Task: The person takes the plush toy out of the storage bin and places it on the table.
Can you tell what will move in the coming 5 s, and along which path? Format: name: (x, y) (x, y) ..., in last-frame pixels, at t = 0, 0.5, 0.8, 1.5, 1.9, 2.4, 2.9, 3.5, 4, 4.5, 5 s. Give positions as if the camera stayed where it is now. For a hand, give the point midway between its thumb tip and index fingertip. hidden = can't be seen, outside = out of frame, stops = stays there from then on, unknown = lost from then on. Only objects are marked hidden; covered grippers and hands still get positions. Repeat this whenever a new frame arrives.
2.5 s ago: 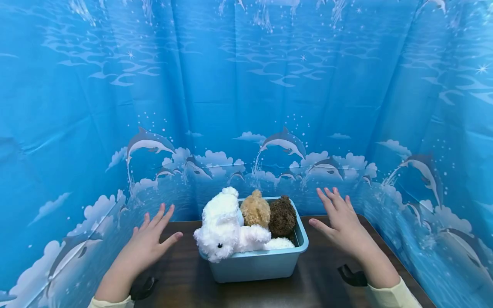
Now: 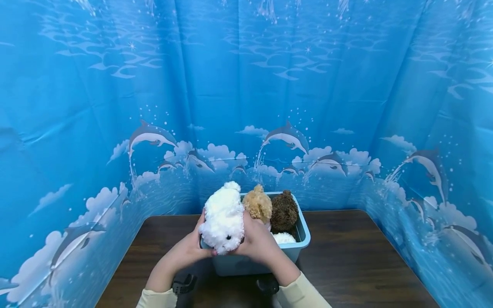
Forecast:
white teddy bear in pale pink shirt: (223, 233) (227, 228) (230, 223) (230, 225) (233, 221) (235, 219) (244, 228) (317, 225) (346, 210) (364, 198) (354, 213)
left hand: (207, 228) (204, 237) (202, 239) (205, 238) (205, 233) stops
right hand: (223, 232) (227, 225) (231, 220) (231, 221) (234, 219) (248, 212) (293, 215) (363, 225) (392, 204) (392, 199) (373, 214)

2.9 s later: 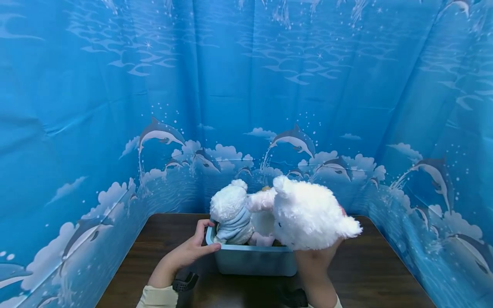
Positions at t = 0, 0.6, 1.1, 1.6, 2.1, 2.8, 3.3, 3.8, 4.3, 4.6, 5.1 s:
white teddy bear in pale pink shirt: (297, 216) hidden hidden (381, 197) (367, 214) (374, 222) stops
right hand: (306, 215) (375, 228) (404, 208) (400, 204) (379, 219) (377, 231) (377, 229) (377, 230) (375, 234) (394, 232) (362, 184)

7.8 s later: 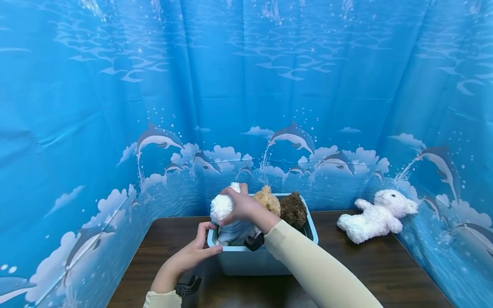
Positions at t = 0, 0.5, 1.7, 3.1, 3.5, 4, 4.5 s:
white teddy bear in blue shirt: (231, 219) (230, 217) (227, 204) (311, 204) (347, 206) (389, 219) (394, 238)
right hand: (214, 209) (216, 206) (220, 195) (321, 202) (357, 204) (405, 214) (412, 222)

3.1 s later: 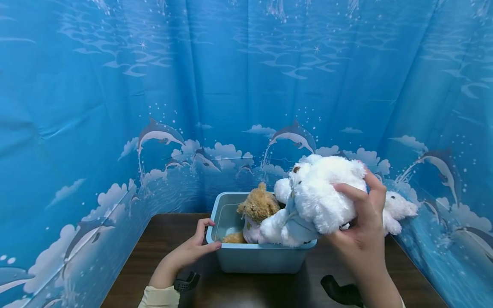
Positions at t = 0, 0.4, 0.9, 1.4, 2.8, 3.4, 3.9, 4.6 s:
white teddy bear in blue shirt: (312, 204) (349, 207) (392, 221) (396, 241) (398, 269) (408, 274) (414, 268) (415, 268)
right hand: (322, 202) (358, 205) (406, 216) (412, 224) (404, 250) (435, 260) (443, 259) (446, 262)

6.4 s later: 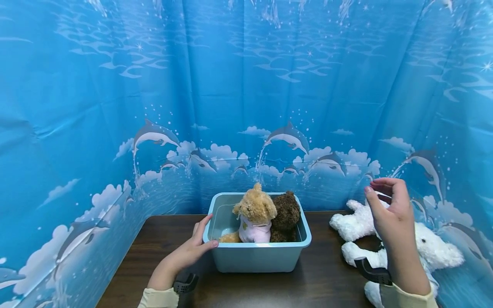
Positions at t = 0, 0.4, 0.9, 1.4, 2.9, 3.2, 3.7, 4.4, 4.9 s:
tan teddy bear in pink shirt: (255, 218) (255, 218) (255, 218) (253, 221) (260, 200) (284, 194) (328, 192) (357, 202) (357, 212)
right hand: (365, 184) (316, 168) (265, 167) (239, 205) (262, 183) (292, 176) (345, 178) (378, 189) (372, 196)

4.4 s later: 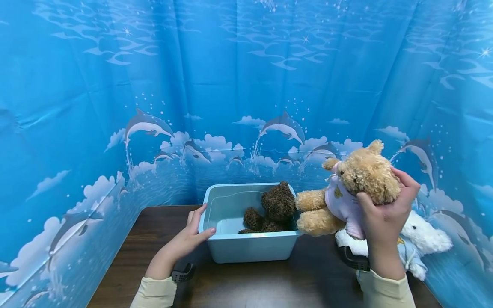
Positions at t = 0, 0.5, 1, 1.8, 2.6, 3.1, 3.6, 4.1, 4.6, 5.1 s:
tan teddy bear in pink shirt: (350, 192) (350, 203) (333, 209) (323, 211) stops
right hand: (371, 180) (366, 187) (344, 193) (333, 202) (336, 207) (340, 206) (356, 196) (304, 180) (273, 189) (270, 199)

